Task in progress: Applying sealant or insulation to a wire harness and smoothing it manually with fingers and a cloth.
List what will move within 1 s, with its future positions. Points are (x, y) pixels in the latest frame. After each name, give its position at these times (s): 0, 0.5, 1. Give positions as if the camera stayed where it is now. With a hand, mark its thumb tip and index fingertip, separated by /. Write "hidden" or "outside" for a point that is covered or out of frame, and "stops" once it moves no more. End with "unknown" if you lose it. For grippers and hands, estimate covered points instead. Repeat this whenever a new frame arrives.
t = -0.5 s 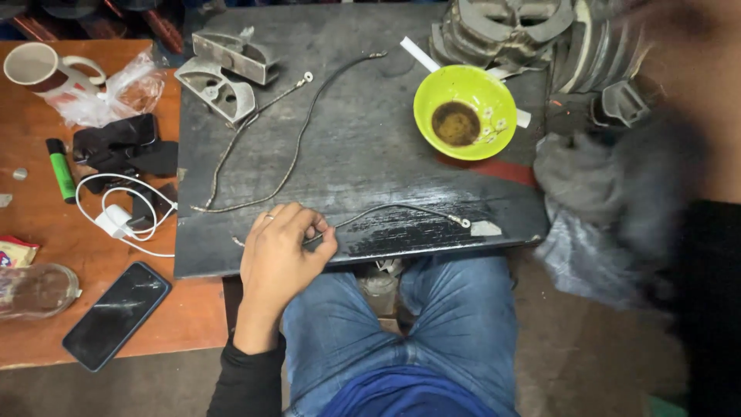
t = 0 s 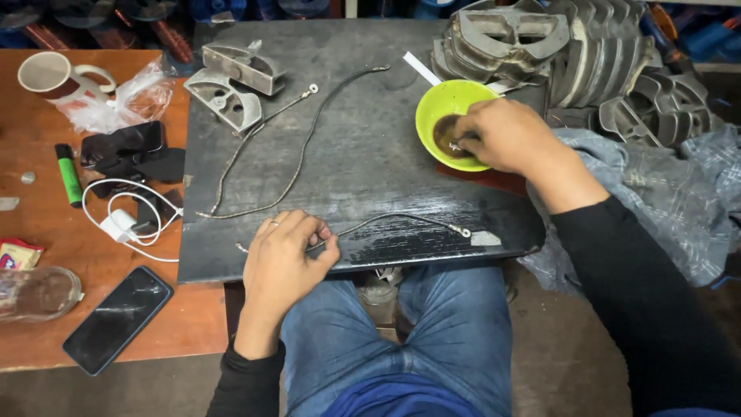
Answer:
right hand: (465, 144)/(461, 141) (478, 138)/(469, 137) (480, 121)/(473, 113)

